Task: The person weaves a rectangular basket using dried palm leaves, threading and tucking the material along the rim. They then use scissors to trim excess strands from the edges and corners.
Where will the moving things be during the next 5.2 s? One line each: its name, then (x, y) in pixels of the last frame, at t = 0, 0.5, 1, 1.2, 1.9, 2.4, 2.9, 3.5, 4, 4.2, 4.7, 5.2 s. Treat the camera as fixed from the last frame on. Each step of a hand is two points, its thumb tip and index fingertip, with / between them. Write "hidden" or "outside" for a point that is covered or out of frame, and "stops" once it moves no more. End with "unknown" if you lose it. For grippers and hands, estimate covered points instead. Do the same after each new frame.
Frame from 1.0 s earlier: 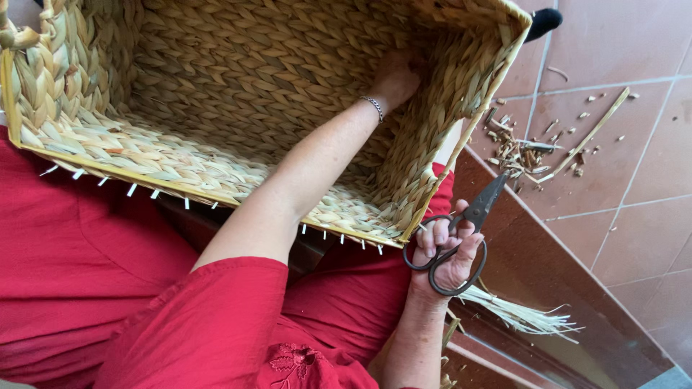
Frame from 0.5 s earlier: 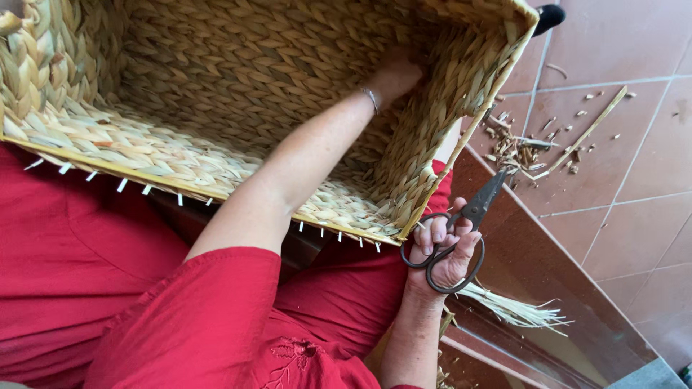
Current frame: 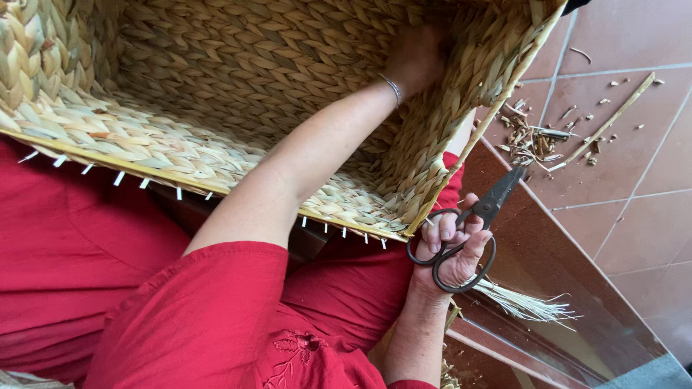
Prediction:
woven rectangular basket: (276, 89) (273, 91) (271, 88) (273, 88) (299, 83) (281, 55) (260, 43) (278, 35) (287, 76) (279, 80) (248, 94) (222, 206)
black metal scissors: (467, 230) (463, 232) (462, 230) (463, 229) (464, 220) (466, 209) (477, 213) (453, 244) hidden hidden hidden hidden
left hand: (450, 43)/(459, 30) (362, 174)/(369, 172) (362, 170)/(368, 168) (360, 169)/(363, 166) (279, 168)/(271, 166) (259, 196)/(253, 154) (251, 172)/(247, 148) (131, 132)/(104, 103) (141, 146)/(135, 120) (142, 141)/(139, 126) (127, 138)/(100, 127) (17, 152)/outside
right hand: (491, 239)/(474, 202) (489, 242)/(468, 205) (489, 236)/(478, 205) (489, 238)/(471, 203) (488, 224)/(469, 197) (487, 209)/(469, 178) (509, 213)/(488, 198) (443, 232)/(447, 231) (422, 224)/(427, 220) (443, 229)/(449, 223) (439, 216)/(452, 188) (437, 276)/(495, 279)

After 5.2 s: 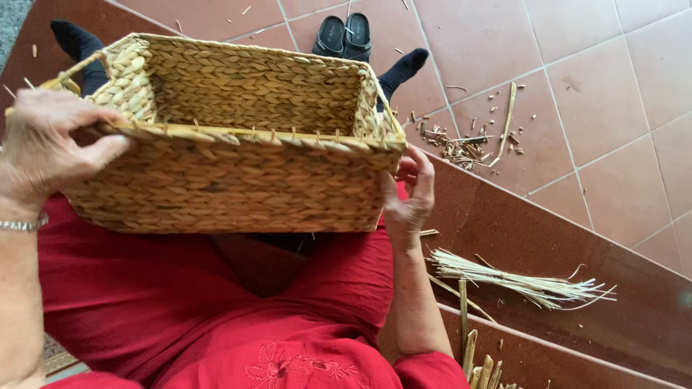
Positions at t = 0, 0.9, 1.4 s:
woven rectangular basket: (232, 135) (211, 132) (209, 136)
left hand: (127, 136)/(117, 125) (354, 149)/(372, 131) (323, 168)/(348, 137)
right hand: (381, 169)/(407, 144) (386, 174)/(380, 138) (382, 172)/(375, 140)

